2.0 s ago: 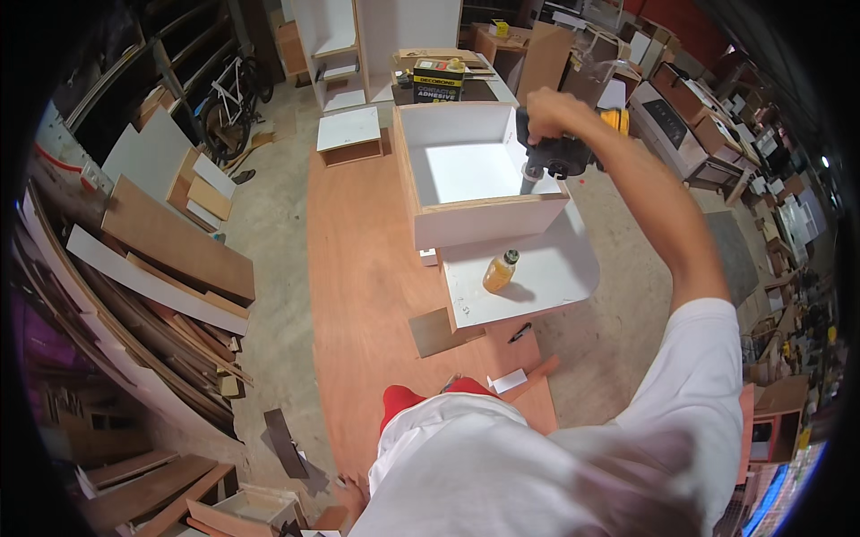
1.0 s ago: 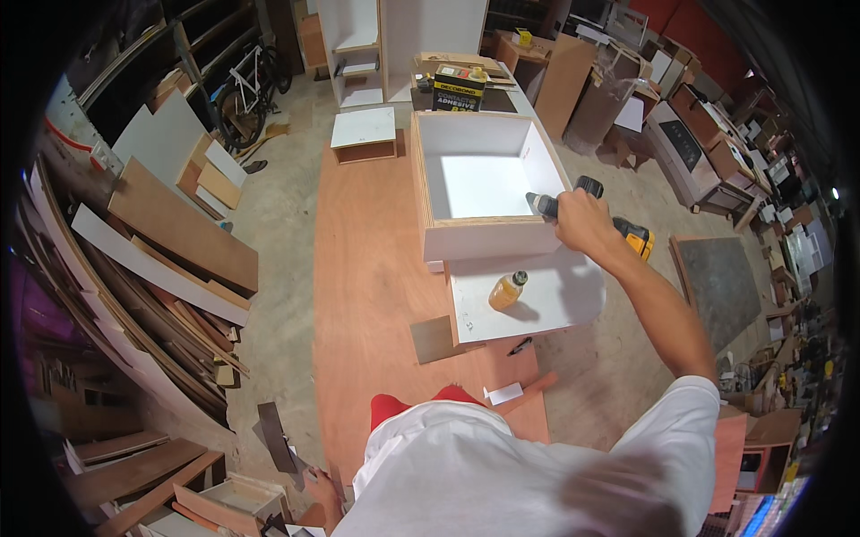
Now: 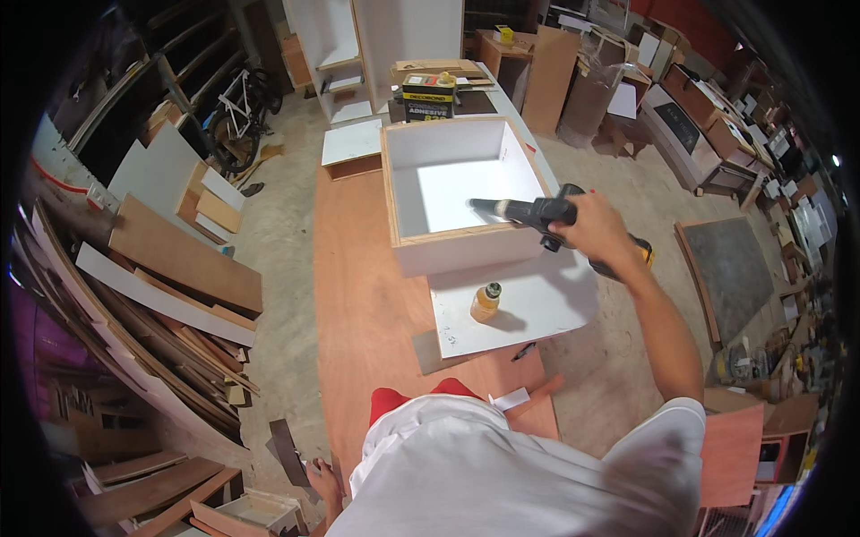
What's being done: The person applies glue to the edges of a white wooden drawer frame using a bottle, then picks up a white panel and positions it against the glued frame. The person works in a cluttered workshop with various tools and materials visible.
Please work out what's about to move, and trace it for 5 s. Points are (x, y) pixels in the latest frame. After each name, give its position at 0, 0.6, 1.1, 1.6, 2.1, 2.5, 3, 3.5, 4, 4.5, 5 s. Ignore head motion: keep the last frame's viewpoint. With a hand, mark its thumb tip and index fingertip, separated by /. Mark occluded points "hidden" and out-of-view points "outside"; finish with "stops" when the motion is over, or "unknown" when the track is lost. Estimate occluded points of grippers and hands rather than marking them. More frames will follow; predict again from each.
black cordless blower: (554, 217) (543, 150) (610, 168) (598, 264) (571, 254) (574, 256) (571, 257) (564, 262) (565, 276) stops
metal try square: (290, 455) (291, 439) (272, 396) (317, 305) (423, 142) (437, 190) (427, 201) stops
plastic bottle of amber glue: (485, 302) (485, 302) (485, 302) (485, 302) (485, 302) (485, 302) (485, 302) (485, 302) (493, 307) (468, 246) (376, 190)
left hand: (319, 458)/(309, 456) (351, 440)/(346, 432) (330, 399)/(330, 403) (277, 210)/(277, 218) (444, 193)/(440, 189) (476, 225)/(464, 226) (531, 235)/(549, 214) (529, 234)/(560, 223) (511, 243)/(544, 228) (460, 261)/(497, 234) (402, 190)/(433, 209)
right hand: (557, 228)/(560, 213) (540, 114)/(554, 114) (655, 147)/(665, 153) (593, 279)/(601, 273) (559, 282)/(572, 259) (559, 293)/(579, 267) (570, 275)/(582, 273) (559, 307)/(584, 303) (469, 316)/(488, 309) (447, 284)/(481, 272) (379, 215)/(414, 234)

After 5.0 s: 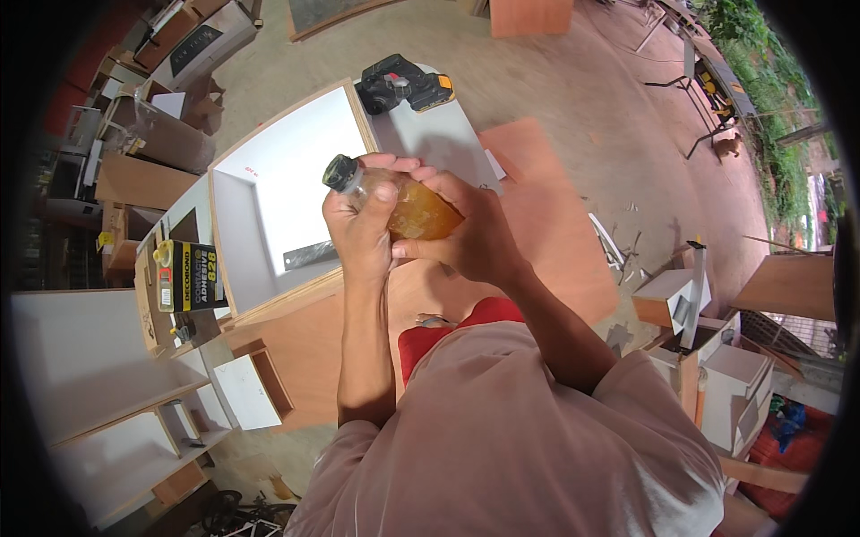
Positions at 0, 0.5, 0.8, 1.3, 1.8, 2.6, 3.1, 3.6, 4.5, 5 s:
plastic bottle of amber glue: (403, 204) (570, 252) (651, 325) (658, 349) (639, 286) (659, 290) (675, 293) (628, 310) (367, 294) (396, 333)
left hand: (385, 180)/(388, 160) (566, 249)/(547, 214) (612, 305)/(600, 294) (675, 309)/(618, 363) (624, 227)/(613, 254) (626, 235)/(593, 225) (646, 226)/(613, 173) (582, 271)/(571, 257) (319, 278)/(322, 281) (331, 272)/(305, 279)
right hand: (397, 245)/(418, 191) (525, 282)/(500, 226) (609, 347)/(566, 345) (586, 376)/(564, 340) (556, 310)/(555, 256) (585, 307)/(608, 247) (601, 304)/(597, 252) (581, 307)/(587, 271) (391, 318)/(376, 271) (389, 367)/(369, 345)

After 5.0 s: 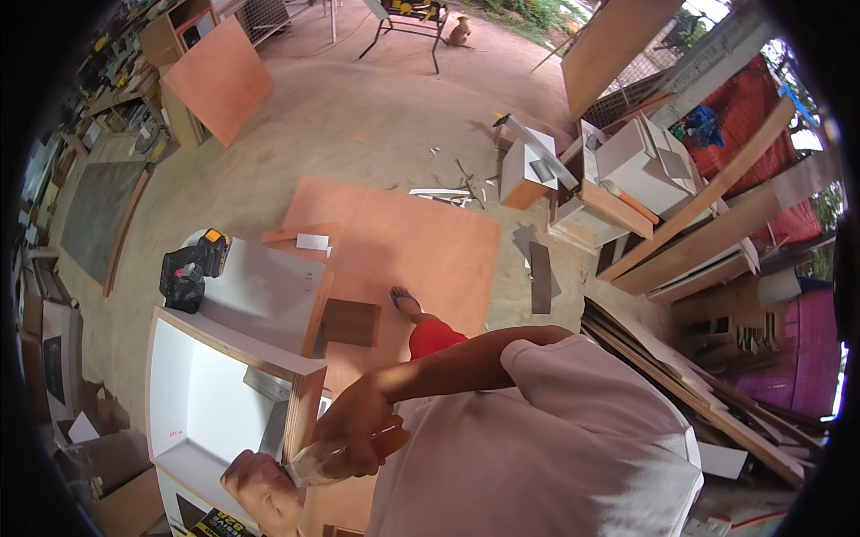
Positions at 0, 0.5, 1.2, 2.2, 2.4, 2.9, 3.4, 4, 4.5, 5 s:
plastic bottle of amber glue: (347, 454) (305, 271) (229, 184) (166, 314) (159, 303) (155, 297) (160, 327) (158, 328) (152, 331) (174, 332)
left hand: (272, 462)/(269, 479) (282, 287)/(293, 299) (250, 322)/(203, 338) (274, 367)/(259, 377) (209, 352)/(203, 359) (265, 473)/(276, 482) (276, 482)/(306, 524) (272, 467)/(291, 516) (271, 471)/(287, 511) (279, 474)/(299, 516)
right hand: (374, 473)/(349, 473) (379, 230)/(289, 245) (232, 189)/(210, 192) (187, 327)/(172, 335) (171, 305)/(160, 329) (148, 304)/(154, 316) (178, 345)/(173, 339) (180, 346)/(171, 340) (178, 347)/(172, 343) (189, 347)/(179, 342)

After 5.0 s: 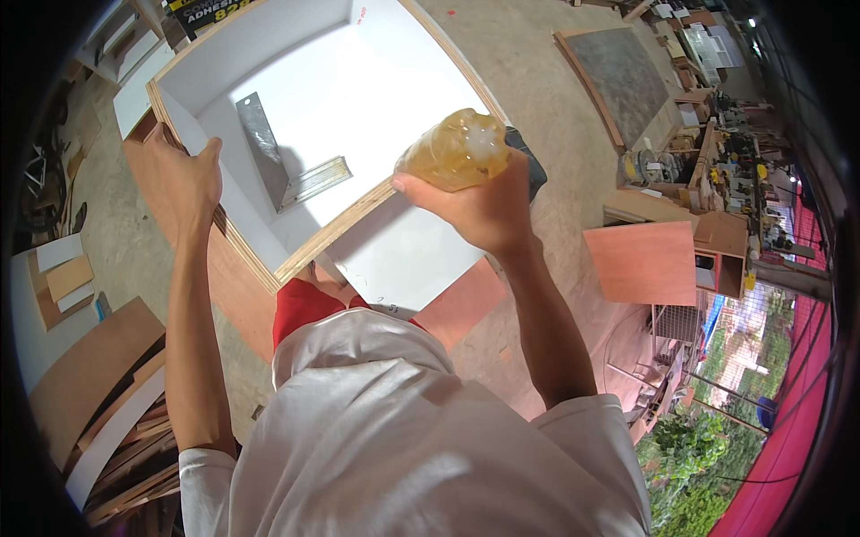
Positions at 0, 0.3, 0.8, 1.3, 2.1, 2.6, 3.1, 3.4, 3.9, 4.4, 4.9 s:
plastic bottle of amber glue: (454, 152) (489, 138) (522, 109) (553, 93) (553, 83) (557, 90) (530, 98) (515, 101) (480, 136) (374, 254) (410, 198)
right hand: (417, 161)/(437, 146) (459, 140)/(472, 132) (482, 113)/(499, 112) (505, 104)/(515, 104) (512, 92)/(525, 89) (524, 94)/(533, 93) (487, 107)/(498, 103) (464, 121)/(484, 119) (423, 162)/(437, 153) (339, 257)/(359, 210) (332, 256)/(358, 206)

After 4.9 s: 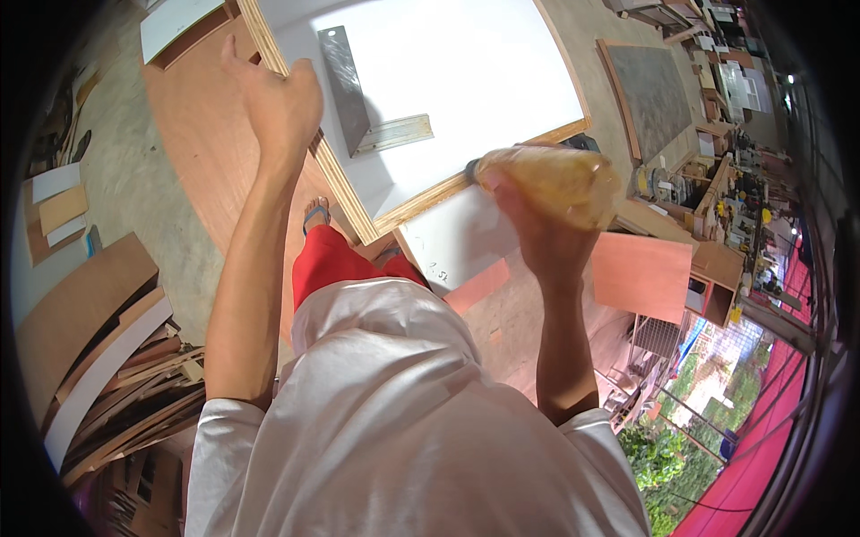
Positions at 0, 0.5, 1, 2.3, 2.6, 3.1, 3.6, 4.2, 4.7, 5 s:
plastic bottle of amber glue: (548, 183) (456, 258) (595, 158) (643, 202) (654, 197) (657, 224) (602, 303) (502, 400) (459, 404) (450, 395)
white wooden drawer frame: (417, 91) (406, 95) (401, 98) (413, 65) stops
left hand: (301, 64)/(239, 46) (305, 60)/(257, 36) (312, 60)/(245, 26) (358, 71)/(349, 30) (467, 309)/(476, 278) (494, 232)/(526, 179) (444, 199)/(486, 169) (325, 253)/(394, 225) (314, 250)/(374, 225) (310, 233)/(369, 209)
right hand: (454, 218)/(487, 174) (424, 224)/(460, 191) (535, 155)/(549, 155) (631, 176)/(641, 167) (683, 200)/(659, 168) (691, 242)/(666, 205) (630, 322)/(626, 291) (536, 428)/(530, 385) (494, 434)/(486, 391) (484, 422)/(473, 376)

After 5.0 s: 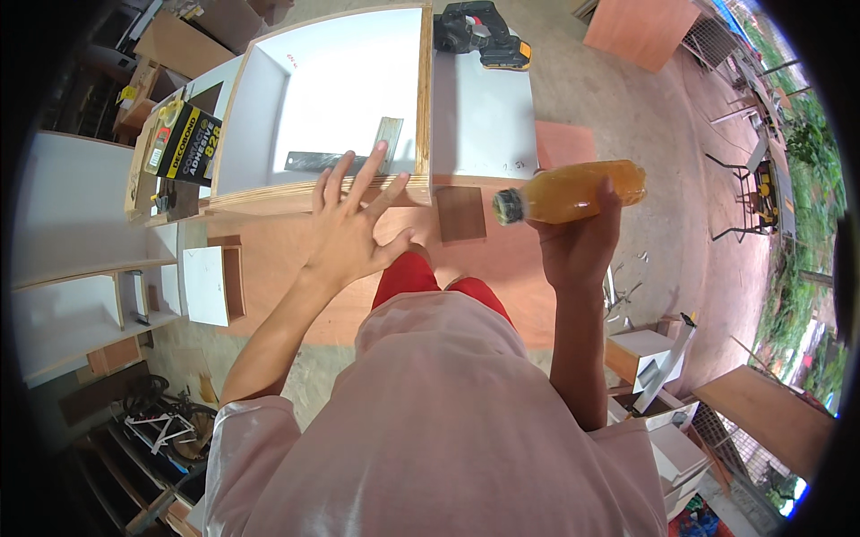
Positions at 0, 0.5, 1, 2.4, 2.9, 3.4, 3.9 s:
plastic bottle of amber glue: (571, 192) (456, 120) (439, 103) (391, 145) (387, 142) (422, 129) (420, 122)
left hand: (404, 224)/(409, 174) (342, 218)/(350, 178) (280, 191)/(276, 167) (291, 142)/(283, 141) (295, 149)/(287, 146) stops
right hand: (609, 179)/(567, 165) (412, 148)/(435, 124) (403, 138)/(426, 106) (367, 182)/(385, 150) (367, 178)/(382, 135) (399, 170)/(417, 133) (401, 170)/(424, 129)

